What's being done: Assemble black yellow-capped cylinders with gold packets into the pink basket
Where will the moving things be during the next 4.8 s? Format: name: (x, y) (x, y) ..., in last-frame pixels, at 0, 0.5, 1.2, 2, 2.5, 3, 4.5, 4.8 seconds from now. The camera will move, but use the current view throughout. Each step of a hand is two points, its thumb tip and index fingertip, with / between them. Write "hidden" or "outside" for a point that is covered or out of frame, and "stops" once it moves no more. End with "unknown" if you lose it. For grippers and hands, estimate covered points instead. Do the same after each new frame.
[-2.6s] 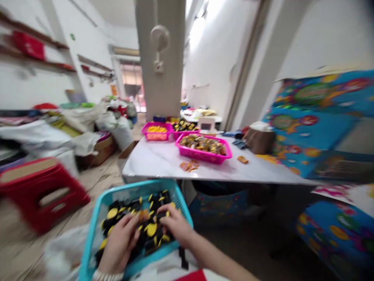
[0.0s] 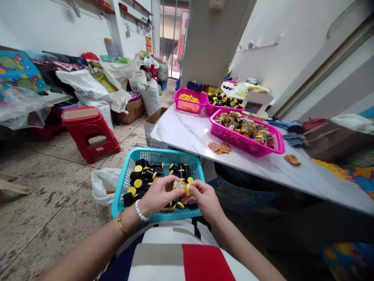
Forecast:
black cylinder with yellow cap: (183, 189) (181, 193) (180, 197) (179, 191) (203, 171) hidden hidden hidden
gold packet sleeve: (180, 187) (179, 190) (180, 192) (178, 189) (204, 172) hidden hidden hidden
left hand: (184, 190)/(184, 186) (179, 184)/(179, 190) (178, 187)/(180, 194) (177, 185)/(177, 193) (151, 182)/(151, 182) (134, 184)/(132, 181) (149, 185)/(150, 188) (152, 189)/(153, 190)
right hand: (188, 187)/(187, 191) (185, 192)/(184, 187) (183, 198)/(186, 198) (179, 197)/(178, 187) (209, 168)/(208, 166) (265, 119)/(260, 116) (182, 191)/(175, 190) (182, 188)/(181, 189)

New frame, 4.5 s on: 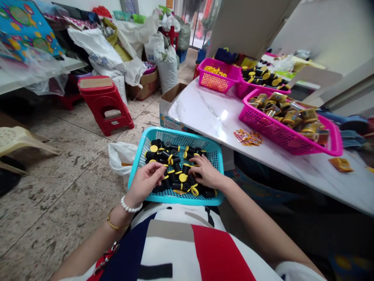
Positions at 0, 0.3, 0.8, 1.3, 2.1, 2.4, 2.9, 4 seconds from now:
gold packet sleeve: (179, 192) (179, 192) hidden hidden hidden (187, 186) (188, 188) (182, 179)
left hand: (166, 167)/(166, 170) (169, 171)/(169, 172) (187, 196)/(180, 201) (183, 195)/(181, 195) (181, 190)/(179, 194) (190, 178)/(185, 187) (189, 181)/(183, 188) (181, 175)/(182, 179)
right hand: (196, 177)/(190, 174) (197, 174)/(197, 175) (201, 161)/(200, 154) (203, 176)/(201, 173) (203, 181)/(200, 181) (193, 185)/(192, 183) (189, 182)/(190, 186) (186, 179)/(185, 183)

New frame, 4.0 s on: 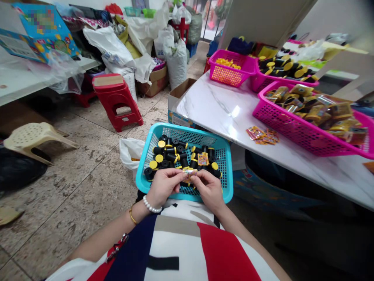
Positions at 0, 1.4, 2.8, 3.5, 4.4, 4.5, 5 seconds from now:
gold packet sleeve: (189, 176) (179, 171) (183, 178) (189, 161) (187, 168) (187, 167) (179, 164)
left hand: (188, 172)/(188, 176) (167, 154)/(168, 158) (183, 168)/(182, 168) (188, 163)/(184, 165) (185, 163)/(186, 164) (187, 164)/(186, 165) (178, 164)/(178, 162)
right hand: (192, 177)/(192, 180) (185, 172)/(182, 168) (186, 170)/(185, 176) (192, 163)/(192, 169) (192, 167)/(193, 176) (190, 168)/(191, 177) (189, 181)/(188, 180)

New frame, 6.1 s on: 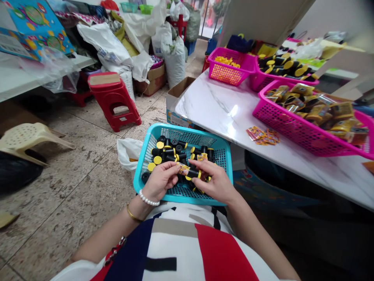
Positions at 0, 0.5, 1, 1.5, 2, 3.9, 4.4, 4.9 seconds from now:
gold packet sleeve: (183, 169) (188, 170) (186, 172) (187, 175) (185, 181) (349, 120) hidden hidden
black cylinder with yellow cap: (194, 174) (196, 174) (189, 173) (190, 175) (188, 183) (349, 120) hidden hidden
left hand: (182, 165)/(181, 167) (182, 168)/(179, 161) (192, 172)/(193, 167) (191, 177)/(195, 171) (191, 173)/(192, 174) (165, 172)/(162, 162) (168, 176)/(172, 170) (166, 174)/(172, 157)
right hand: (196, 178)/(188, 163) (194, 178)/(191, 169) (195, 179)/(192, 167) (193, 175)/(189, 171) (193, 180)/(191, 177) (337, 120)/(342, 121) (202, 166)/(198, 165) (259, 166)/(252, 168)

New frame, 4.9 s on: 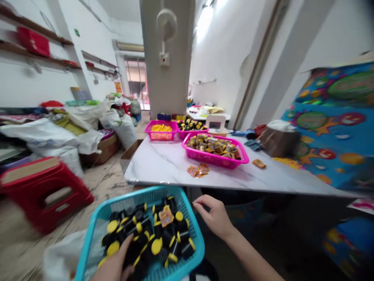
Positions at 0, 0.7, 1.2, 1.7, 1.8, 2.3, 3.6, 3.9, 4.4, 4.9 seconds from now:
gold packet sleeve: (166, 216) (166, 216) (166, 216) (164, 219) (162, 218) (136, 243) (133, 246) (137, 244) (138, 244) (142, 246)
black cylinder with yellow cap: hidden hidden hidden hidden hidden hidden (160, 235) (156, 232) (151, 236) (152, 239)
left hand: (127, 263)/(133, 231) (135, 255)/(134, 242) (143, 251)/(143, 239) (141, 252)/(141, 241) (140, 248)/(142, 241) (130, 241)/(133, 239) (132, 244)/(138, 247) (135, 245)/(139, 246) (136, 244)/(139, 244) (138, 244)/(141, 249)
right hand: (199, 199)/(196, 203) (169, 214)/(168, 214) (167, 216)/(166, 207) (166, 210)/(166, 213) (164, 211)/(163, 214) (147, 239)/(142, 240) (157, 241)/(154, 232) (159, 231)/(156, 227) (153, 233)/(155, 230) (154, 241)/(155, 231)

